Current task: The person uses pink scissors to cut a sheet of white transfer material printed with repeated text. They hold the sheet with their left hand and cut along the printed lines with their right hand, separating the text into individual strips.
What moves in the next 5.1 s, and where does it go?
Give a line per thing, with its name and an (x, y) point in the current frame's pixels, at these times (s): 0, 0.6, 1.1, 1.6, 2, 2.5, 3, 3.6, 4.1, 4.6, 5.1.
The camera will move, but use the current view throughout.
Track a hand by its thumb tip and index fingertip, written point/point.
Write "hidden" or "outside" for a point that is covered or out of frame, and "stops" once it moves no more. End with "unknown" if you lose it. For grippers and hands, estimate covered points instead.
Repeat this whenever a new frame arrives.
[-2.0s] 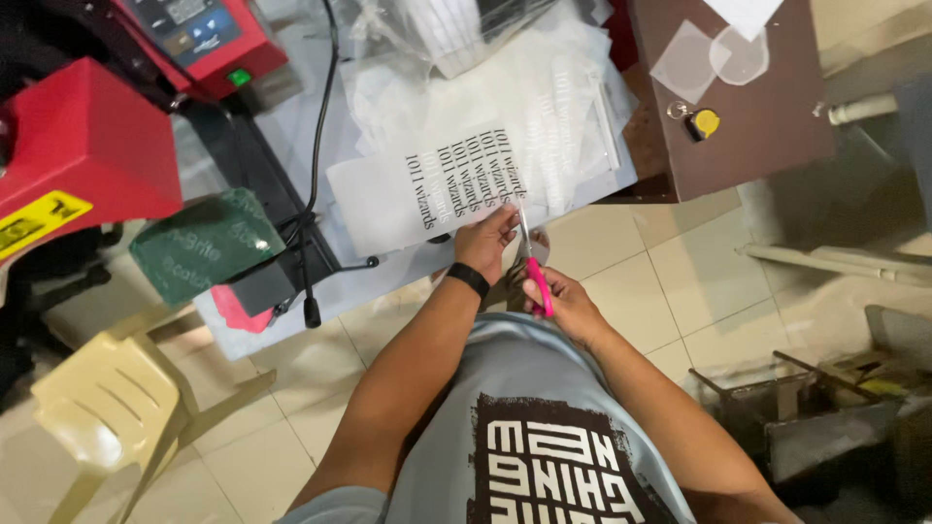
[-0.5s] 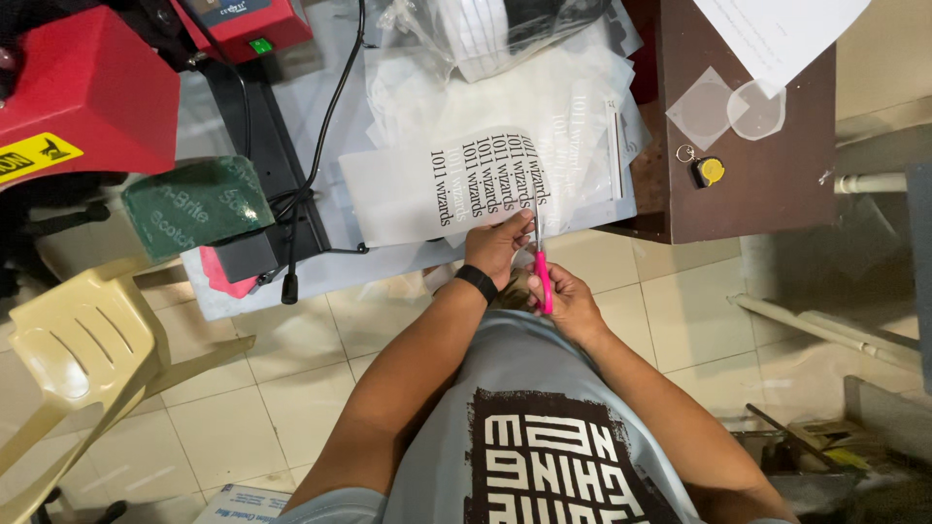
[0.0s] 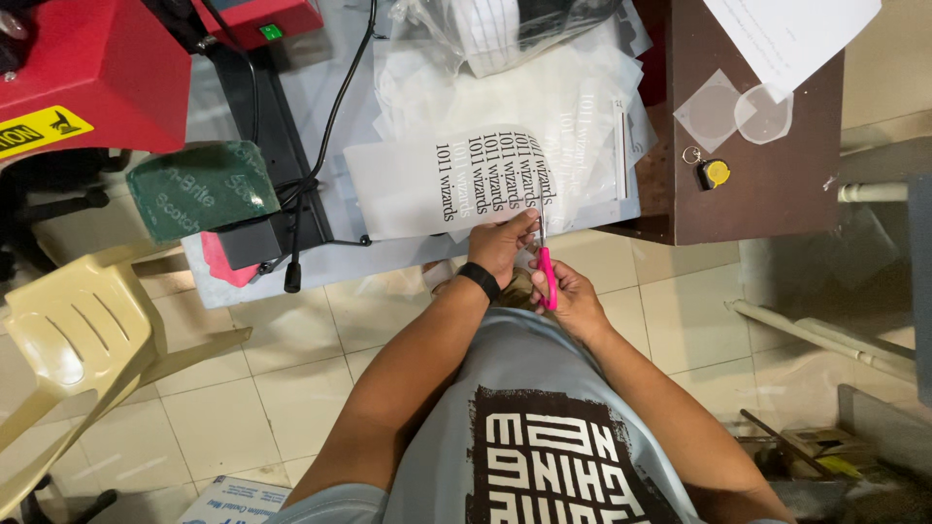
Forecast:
pink-handled scissors: (545, 256) (545, 252) (546, 250) (546, 244) (547, 240) (548, 235) (547, 230) (548, 226) (544, 223) (548, 219) (547, 215)
right hand: (532, 272)/(530, 266) (534, 269)/(532, 266) (534, 268)/(533, 262) (535, 262)/(533, 258) (536, 256)/(534, 255) (536, 250)/(533, 249) (534, 243)/(530, 246) (535, 239)/(533, 244) (532, 238)/(532, 242) (534, 233)/(534, 239) (535, 227)/(534, 238)

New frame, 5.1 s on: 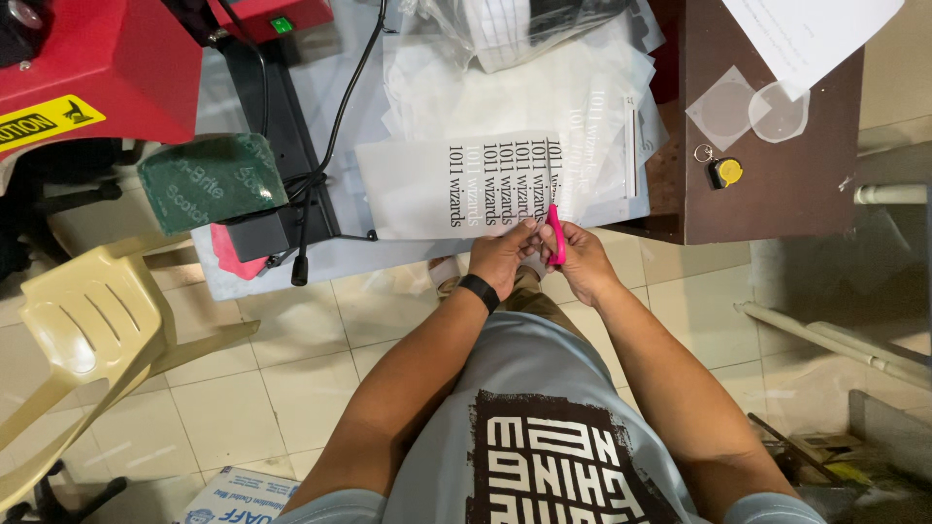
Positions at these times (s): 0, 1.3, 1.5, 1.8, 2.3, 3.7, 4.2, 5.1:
pink-handled scissors: (553, 213) (553, 195) (552, 192) (547, 182) (553, 198) (517, 276) stops
printed white transfer sheet: (460, 188) (458, 189) (458, 189) (453, 195) (445, 211) (428, 206) stops
left hand: (536, 221)/(534, 230) (535, 225)/(534, 229) (537, 225)/(535, 230) (537, 223)/(535, 229) (524, 233)/(524, 244) (505, 235)/(499, 236) (502, 234)/(500, 234) (505, 242)/(500, 240)
right hand: (541, 225)/(540, 236) (539, 205)/(538, 223) (540, 202)/(539, 220) (534, 189)/(534, 211) (542, 210)/(544, 225) (506, 295)/(505, 294) (509, 293)/(507, 290) (509, 301)/(510, 291)

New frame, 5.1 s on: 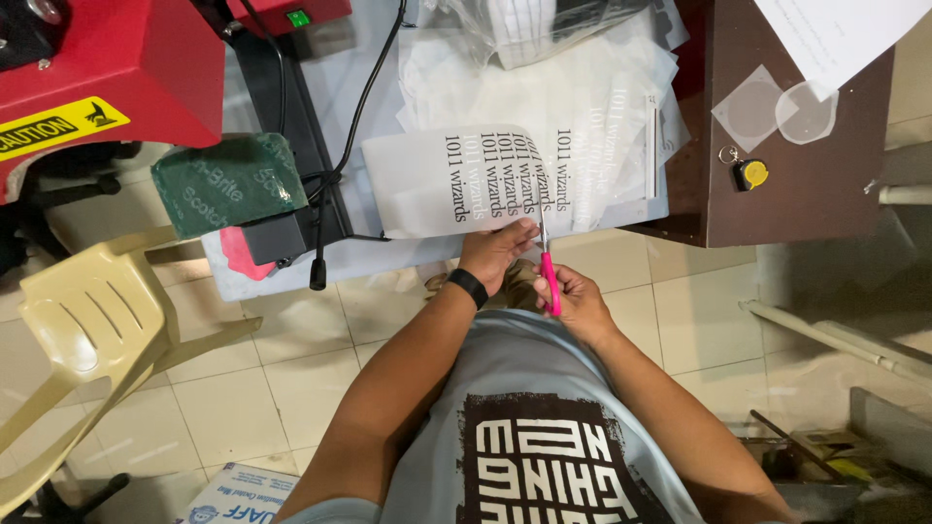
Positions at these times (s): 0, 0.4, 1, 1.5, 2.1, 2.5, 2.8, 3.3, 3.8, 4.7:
pink-handled scissors: (546, 259) (546, 257) (548, 249) (547, 244) (549, 240) (550, 240) (554, 232) (554, 232) (552, 228) (549, 215)
left hand: (532, 221)/(525, 220) (534, 223)/(529, 224) (538, 229)/(532, 231) (540, 231)/(531, 231) (541, 235)/(530, 229) stops
right hand: (536, 282)/(535, 273) (536, 279)/(535, 271) (538, 269)/(535, 267) (536, 261)/(533, 262) (537, 256)/(536, 256) (539, 256)/(537, 256) (544, 246)/(539, 251) (542, 246)/(538, 249) (540, 242)/(537, 247) (537, 229)/(536, 239)

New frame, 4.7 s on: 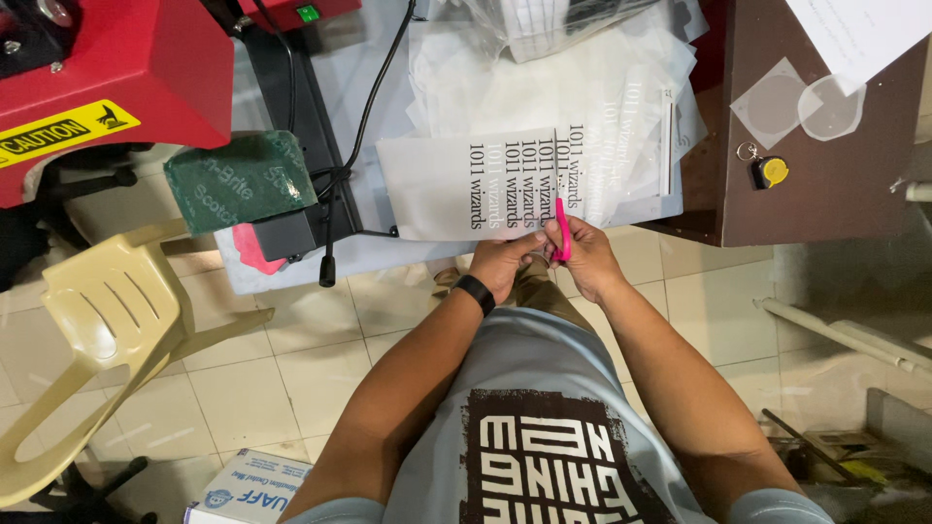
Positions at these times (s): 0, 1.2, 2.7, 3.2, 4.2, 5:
pink-handled scissors: (559, 207) (552, 181) (536, 263) (538, 259) (542, 257) (545, 253)
printed white transfer sheet: (473, 188) (465, 187) (449, 188) (448, 187) (455, 185) (459, 189)
left hand: (551, 232)/(540, 227) (546, 229)/(538, 229) (524, 218)/(518, 221) (526, 218)/(518, 226) (534, 219)/(524, 226) (535, 225)/(527, 234)
right hand: (547, 221)/(546, 231) (538, 194)/(539, 201) (527, 288)/(528, 276) (527, 282)/(526, 272) (532, 278)/(529, 275) (535, 272)/(532, 269)

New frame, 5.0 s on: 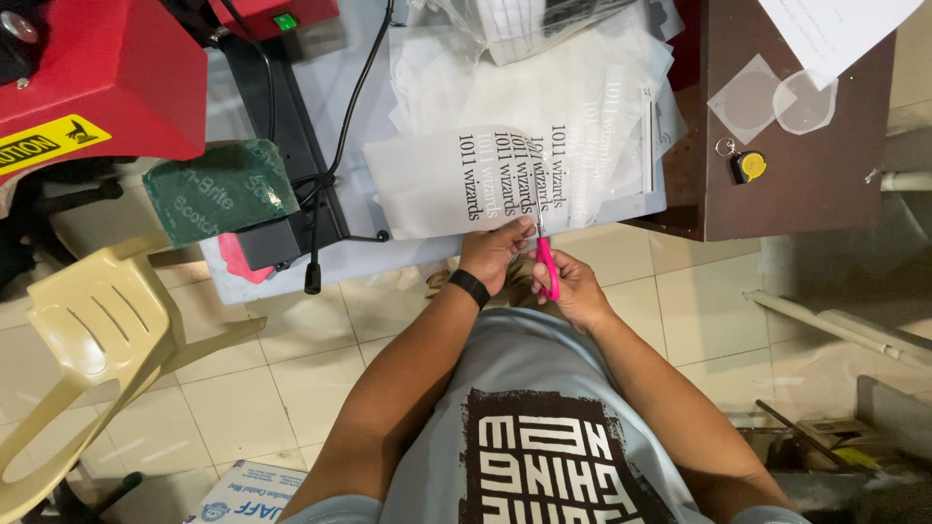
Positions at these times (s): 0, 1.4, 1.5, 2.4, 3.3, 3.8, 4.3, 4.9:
pink-handled scissors: (543, 245) (544, 229) (544, 228) (546, 223) (550, 218) (552, 211) (549, 199) (549, 187)
right hand: (534, 263)/(531, 261) (532, 246)/(531, 244) (530, 245)/(530, 242) (535, 240)/(533, 243) (536, 234)/(540, 241) (538, 228)/(540, 234) (534, 216)/(536, 223) (537, 204)/(542, 214)

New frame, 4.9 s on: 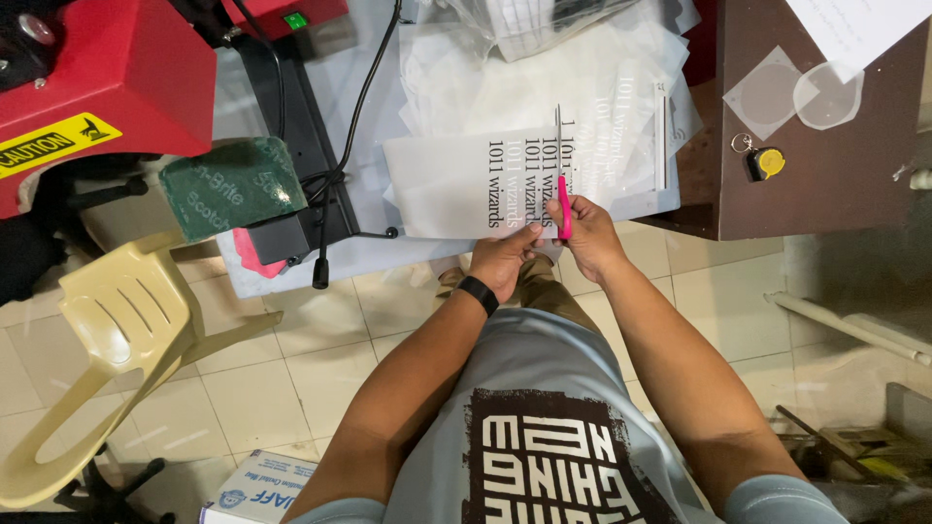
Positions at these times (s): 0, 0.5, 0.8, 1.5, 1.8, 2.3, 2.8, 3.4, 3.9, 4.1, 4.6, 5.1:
pink-handled scissors: (561, 182) (562, 183) (549, 250) (541, 252) (541, 249) (544, 249) (547, 248) (552, 246) (554, 242) (553, 240) stops
printed white transfer sheet: (473, 185) (453, 181) (443, 166) (450, 176) (452, 176) (455, 175) (457, 176) (465, 180) stops
left hand: (545, 225)/(536, 232) (526, 210)/(518, 220) (507, 188)/(505, 193) (523, 198)/(516, 199) (526, 201)/(520, 204) (532, 201)/(524, 206) (534, 203)/(527, 211) (541, 211)/(534, 220) (546, 219)/(535, 218) stops
right hand: (548, 199)/(554, 209) (547, 198)/(552, 209) (538, 275)/(542, 272) (531, 278)/(533, 272) (532, 276)/(536, 269) (534, 274)/(536, 268) (539, 271)/(538, 265) (543, 268)/(542, 265) (543, 263)/(544, 262) (541, 262)/(543, 261) stops

